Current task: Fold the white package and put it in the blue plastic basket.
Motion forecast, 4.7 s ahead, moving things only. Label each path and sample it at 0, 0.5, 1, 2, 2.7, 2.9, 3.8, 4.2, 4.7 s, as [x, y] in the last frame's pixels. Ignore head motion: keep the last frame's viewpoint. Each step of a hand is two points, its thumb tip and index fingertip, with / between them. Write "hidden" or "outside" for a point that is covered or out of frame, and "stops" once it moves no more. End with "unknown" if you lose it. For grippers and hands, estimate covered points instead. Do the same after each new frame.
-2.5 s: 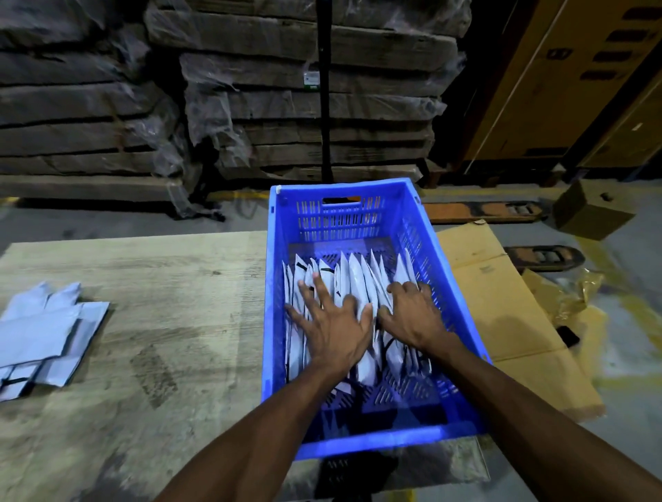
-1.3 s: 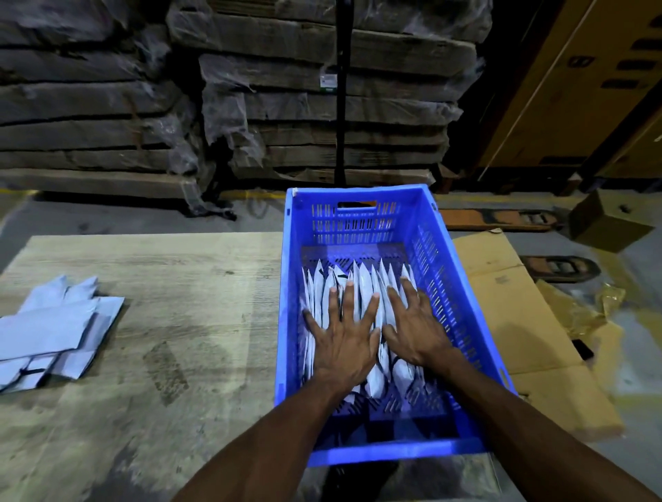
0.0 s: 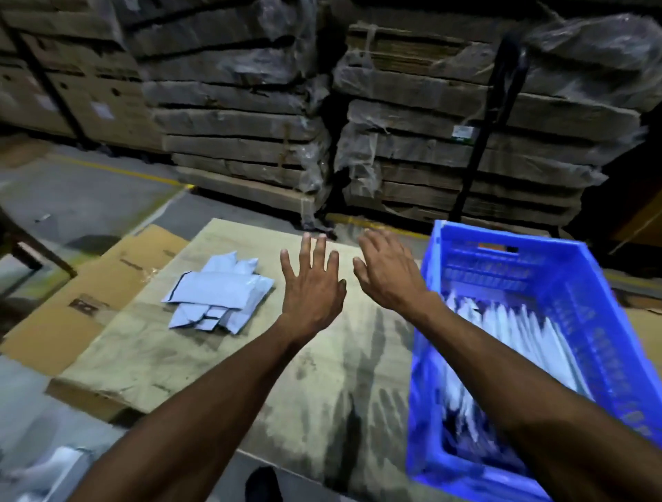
white package with black stripe: [212, 289] [212, 289] [222, 295] [281, 377] [282, 382] stops
left hand: [338, 284]/[329, 256] [215, 315]/[212, 297] [210, 322]/[214, 290] [274, 381]/[277, 363] [282, 375]/[283, 350] [282, 375]/[284, 350] [271, 383]/[270, 351] [261, 385]/[260, 351] [262, 387]/[263, 353]
right hand: [357, 259]/[362, 241] [252, 321]/[246, 306] [257, 303]/[247, 293] [294, 379]/[295, 359] [290, 376]/[294, 349] [291, 376]/[294, 351] [290, 378]/[295, 355] [291, 383]/[307, 352] [274, 383]/[282, 357]

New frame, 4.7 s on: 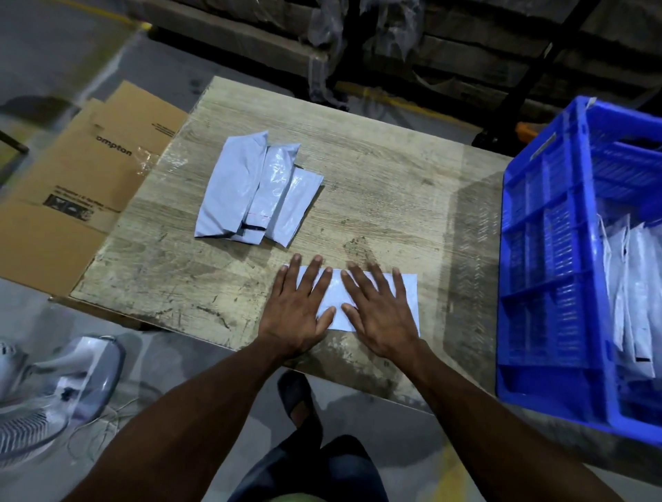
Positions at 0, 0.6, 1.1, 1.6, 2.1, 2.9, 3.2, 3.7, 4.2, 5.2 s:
white package with black stripe: [350, 301] [354, 301] [355, 295] [349, 284] [347, 266] [343, 280] [345, 282] [345, 281] [346, 281] [337, 279]
left hand: [329, 308]/[323, 269] [332, 306]/[330, 266] [338, 310]/[330, 260] [301, 291]/[328, 265] [320, 241]/[310, 238] [338, 278]/[340, 254] [337, 285]/[338, 258] [312, 283]/[310, 253] [311, 283]/[311, 253] [298, 285]/[301, 272]
right hand: [346, 305]/[349, 275] [364, 331]/[365, 294] [364, 318]/[368, 320] [363, 318]/[354, 314] [390, 282]/[367, 272] [352, 285]/[352, 263] [352, 294]/[362, 264] [366, 293]/[389, 258] [360, 307]/[372, 269] [390, 300]/[355, 289]

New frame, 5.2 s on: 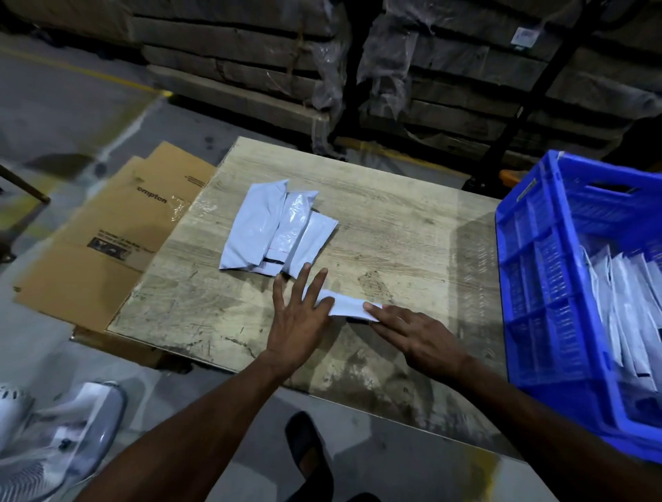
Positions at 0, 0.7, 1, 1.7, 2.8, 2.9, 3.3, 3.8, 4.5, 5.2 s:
white package with black stripe: [356, 308] [369, 301] [367, 308] [368, 309] [361, 301] [367, 302] [380, 276] [475, 254] outside outside
left hand: [319, 316]/[322, 303] [352, 290]/[344, 269] [358, 304]/[361, 286] [350, 316]/[351, 284] [338, 323]/[350, 297] [336, 317]/[357, 289] [347, 305]/[339, 268] [388, 303]/[378, 279] outside outside
right hand: [407, 326]/[374, 317] [368, 304]/[369, 292] [366, 313]/[364, 293] [385, 323]/[396, 292] [380, 333]/[372, 326] [374, 347]/[364, 346] [404, 310]/[395, 305] [480, 268]/[470, 249] outside outside

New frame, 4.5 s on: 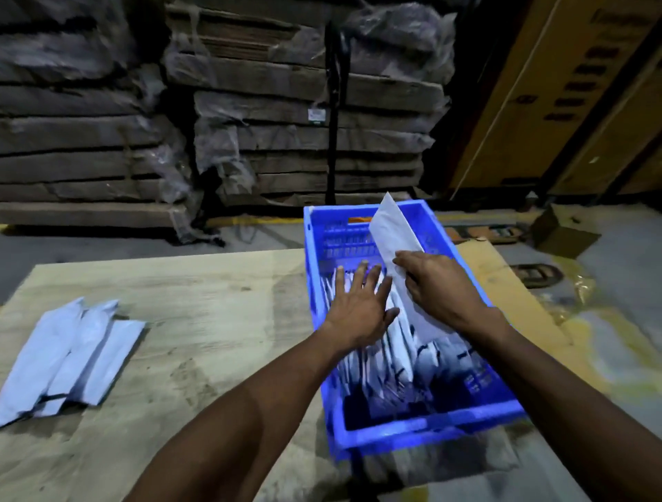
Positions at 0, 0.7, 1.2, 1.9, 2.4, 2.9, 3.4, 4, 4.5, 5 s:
white package with black stripe: [408, 269] [462, 274] [466, 284] [444, 303] [442, 306] [443, 301] [443, 301] hidden hidden hidden
glossy white package with black stripe: [79, 354] [79, 354] [79, 354] [79, 354] [79, 354] [79, 354] [79, 354] [79, 354] [135, 340] [186, 389]
left hand: [394, 308]/[385, 276] [442, 345]/[433, 320] [466, 337]/[454, 304] [443, 335]/[434, 308] [423, 337]/[407, 307] [381, 293]/[364, 268] [216, 304]/[198, 283] [78, 395]/[57, 366] [86, 375]/[103, 346] [139, 421]/[169, 393]
right hand: [412, 283]/[394, 264] [463, 279]/[451, 265] [466, 296]/[458, 281] [440, 329]/[435, 312] [426, 316]/[426, 304] [386, 273]/[383, 256] [218, 282]/[216, 264] [138, 368]/[139, 353] [155, 346]/[122, 328] [219, 396]/[197, 372]

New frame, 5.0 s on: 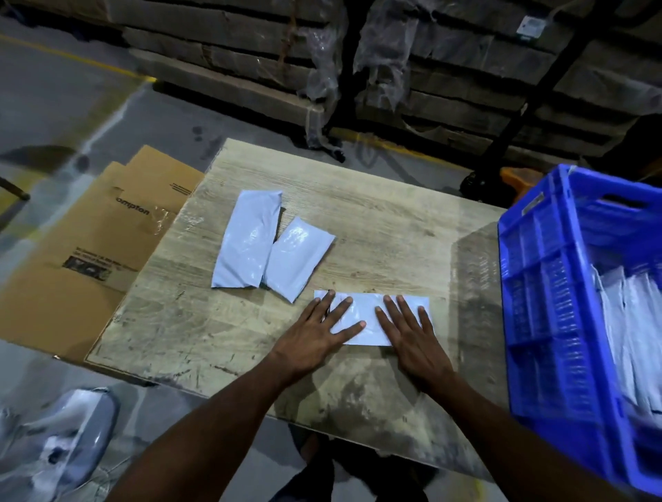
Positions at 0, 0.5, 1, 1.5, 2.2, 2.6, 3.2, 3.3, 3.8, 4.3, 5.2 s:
glossy white package with black stripe: [370, 318] [374, 326] stops
left hand: [330, 332]/[360, 317] [354, 330]/[356, 302] [375, 328]/[373, 301] [375, 327]/[374, 299] [368, 336]/[365, 300] [365, 335]/[361, 300] [350, 325]/[350, 295] [350, 325]/[350, 295] [358, 330]/[357, 297] [358, 334]/[358, 299] [334, 334]/[353, 310]
right hand: [406, 339]/[384, 306] [395, 341]/[390, 312] [385, 333]/[386, 306] [384, 331]/[385, 303] [384, 333]/[386, 304] [389, 337]/[399, 305] [366, 343]/[367, 312] [376, 343]/[377, 312] [391, 340]/[390, 312] [386, 353]/[395, 314] [375, 373]/[365, 365]

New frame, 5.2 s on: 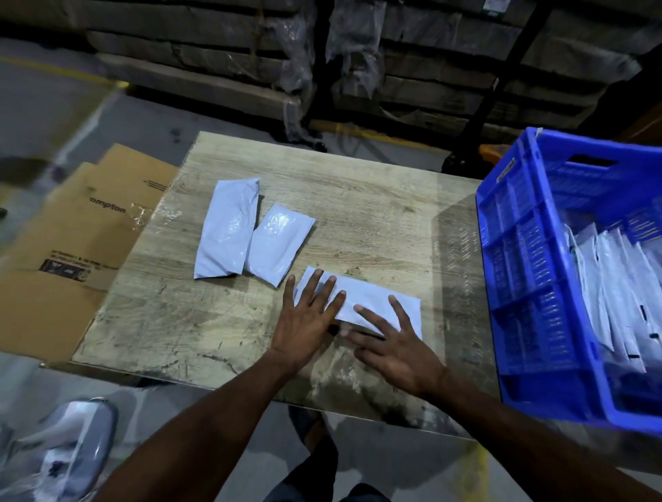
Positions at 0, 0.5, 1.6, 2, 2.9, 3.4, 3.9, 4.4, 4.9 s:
glossy white package with black stripe: [359, 304] [364, 301] [362, 298] [360, 297] [360, 297] [364, 292] [406, 251] [529, 222] outside
left hand: [321, 314]/[338, 288] [324, 285]/[321, 246] [354, 301]/[352, 273] [339, 302]/[336, 270] [340, 301]/[338, 272] [328, 313]/[344, 277] [344, 305]/[330, 268] [446, 264]/[435, 235] outside/[640, 238]
right hand: [362, 346]/[352, 339] [399, 314]/[380, 305] [370, 318]/[378, 285] [371, 308]/[377, 278] [370, 328]/[371, 318] [357, 332]/[353, 333] [422, 292]/[406, 270] [538, 237]/[522, 210] outside

